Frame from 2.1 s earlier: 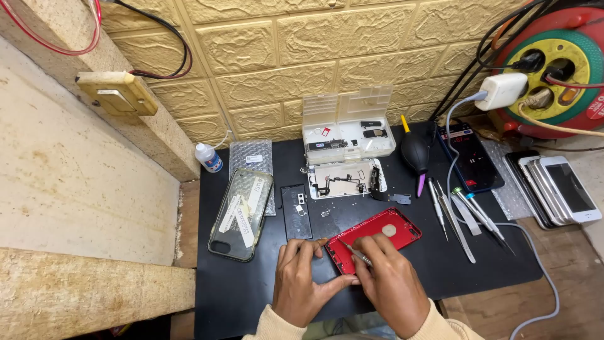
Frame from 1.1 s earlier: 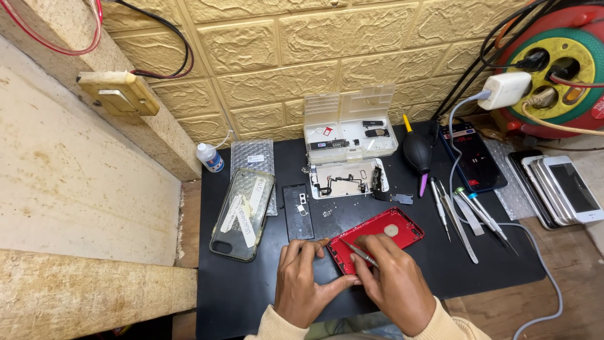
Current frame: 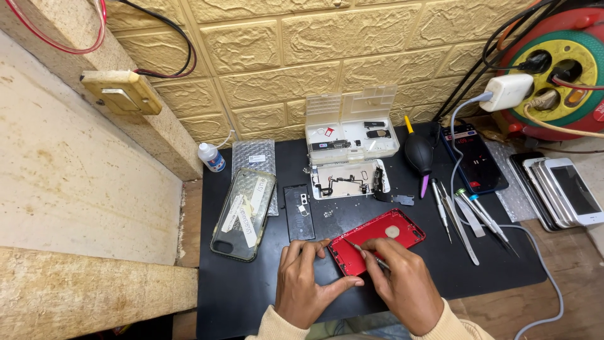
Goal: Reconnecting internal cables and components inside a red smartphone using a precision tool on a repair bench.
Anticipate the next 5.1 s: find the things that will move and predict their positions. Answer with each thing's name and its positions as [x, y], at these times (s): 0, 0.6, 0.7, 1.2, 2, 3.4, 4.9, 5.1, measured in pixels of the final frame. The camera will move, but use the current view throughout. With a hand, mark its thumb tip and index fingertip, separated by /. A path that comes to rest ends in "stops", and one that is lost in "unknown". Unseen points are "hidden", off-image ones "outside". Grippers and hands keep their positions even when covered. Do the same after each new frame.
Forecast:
silver precision screwdriver: [372, 257] [378, 233] [379, 235] [382, 243] [386, 256] [373, 253] stops
right hand: [364, 254]/[364, 252] [378, 237]/[365, 224] [378, 233]/[359, 216] [364, 237]/[349, 218] [375, 252]/[374, 247] [367, 253]/[364, 248] stops

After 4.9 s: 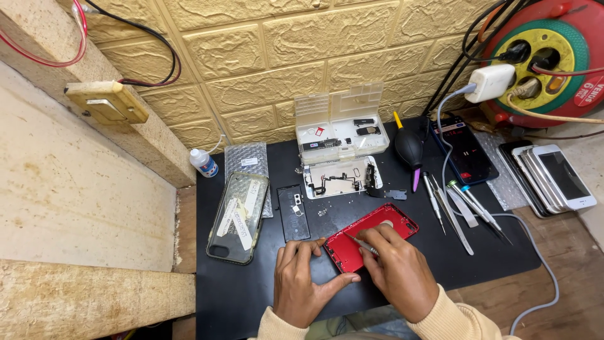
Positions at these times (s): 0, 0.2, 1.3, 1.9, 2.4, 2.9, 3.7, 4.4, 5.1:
silver precision screwdriver: [366, 246] [366, 246] hidden [365, 226] [361, 240] [364, 242] [351, 236] [350, 204] [387, 234]
tiny metal bracket: hidden hidden hidden hidden hidden [341, 238] [333, 236] [331, 202] [341, 214]
right hand: [364, 249]/[358, 241] [362, 249]/[359, 241] [361, 230]/[349, 214] [368, 228]/[356, 216] [364, 241]/[358, 236] [365, 242]/[361, 238] [345, 242]/[352, 240] [345, 211]/[357, 211] [389, 242]/[381, 225]

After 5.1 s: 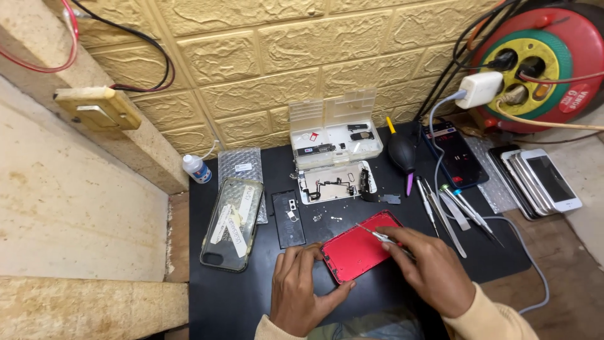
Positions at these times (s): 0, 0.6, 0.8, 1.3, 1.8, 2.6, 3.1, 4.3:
silver precision screwdriver: [383, 238] [386, 253] [384, 253] [384, 253] [383, 253] [378, 251] stops
left hand: [354, 279]/[323, 259] [362, 289]/[323, 266] [364, 291]/[323, 266] [363, 290]/[324, 264] [363, 290]/[324, 263] [362, 289]/[324, 267] stops
right hand: [386, 247]/[377, 229] [377, 251]/[385, 254] [375, 251]/[381, 254] [376, 251]/[382, 255] [376, 252]/[381, 255] [374, 249]/[383, 254] [373, 248]/[382, 244] [372, 250]/[373, 241]

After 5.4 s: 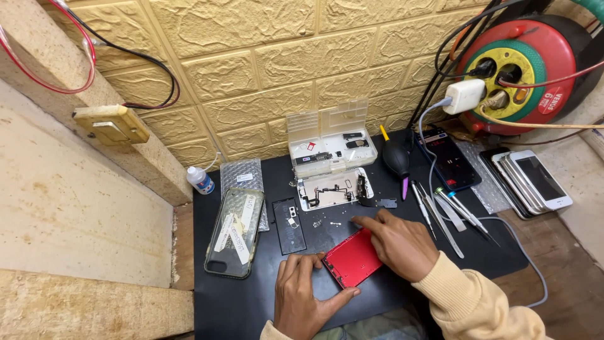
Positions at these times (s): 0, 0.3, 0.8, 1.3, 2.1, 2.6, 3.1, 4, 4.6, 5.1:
silver precision screwdriver: hidden hidden [379, 230] [383, 255] [380, 257] [377, 259] [376, 258] [369, 255] stops
right hand: [374, 234]/[356, 216] [366, 233]/[351, 215] [380, 233]/[365, 220] [375, 254]/[370, 250] [371, 257]/[367, 252] [368, 257]/[364, 254] [367, 258]/[363, 255] [363, 254]/[362, 252] stops

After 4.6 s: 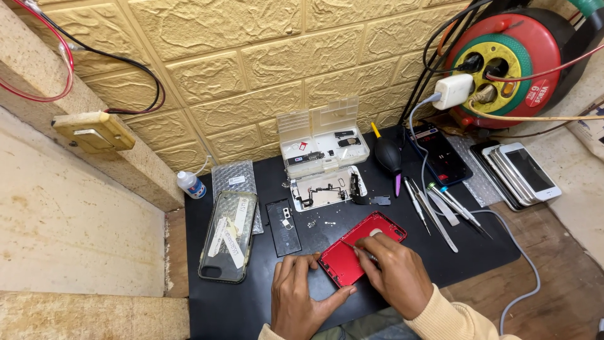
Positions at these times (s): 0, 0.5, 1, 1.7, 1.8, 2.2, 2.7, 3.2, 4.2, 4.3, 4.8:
silver precision screwdriver: [363, 252] [363, 252] [363, 252] [364, 252] [364, 251] [367, 254] hidden hidden [388, 238] [392, 242] [385, 249]
right hand: [358, 252]/[357, 250] [358, 251]/[358, 248] [359, 250]/[358, 248] [358, 254]/[359, 246] [360, 252]/[359, 248] [361, 255]/[360, 250] [369, 233]/[353, 220] [361, 231]/[347, 217] [378, 237]/[378, 234] [381, 240]/[383, 239] [377, 248]/[375, 244]

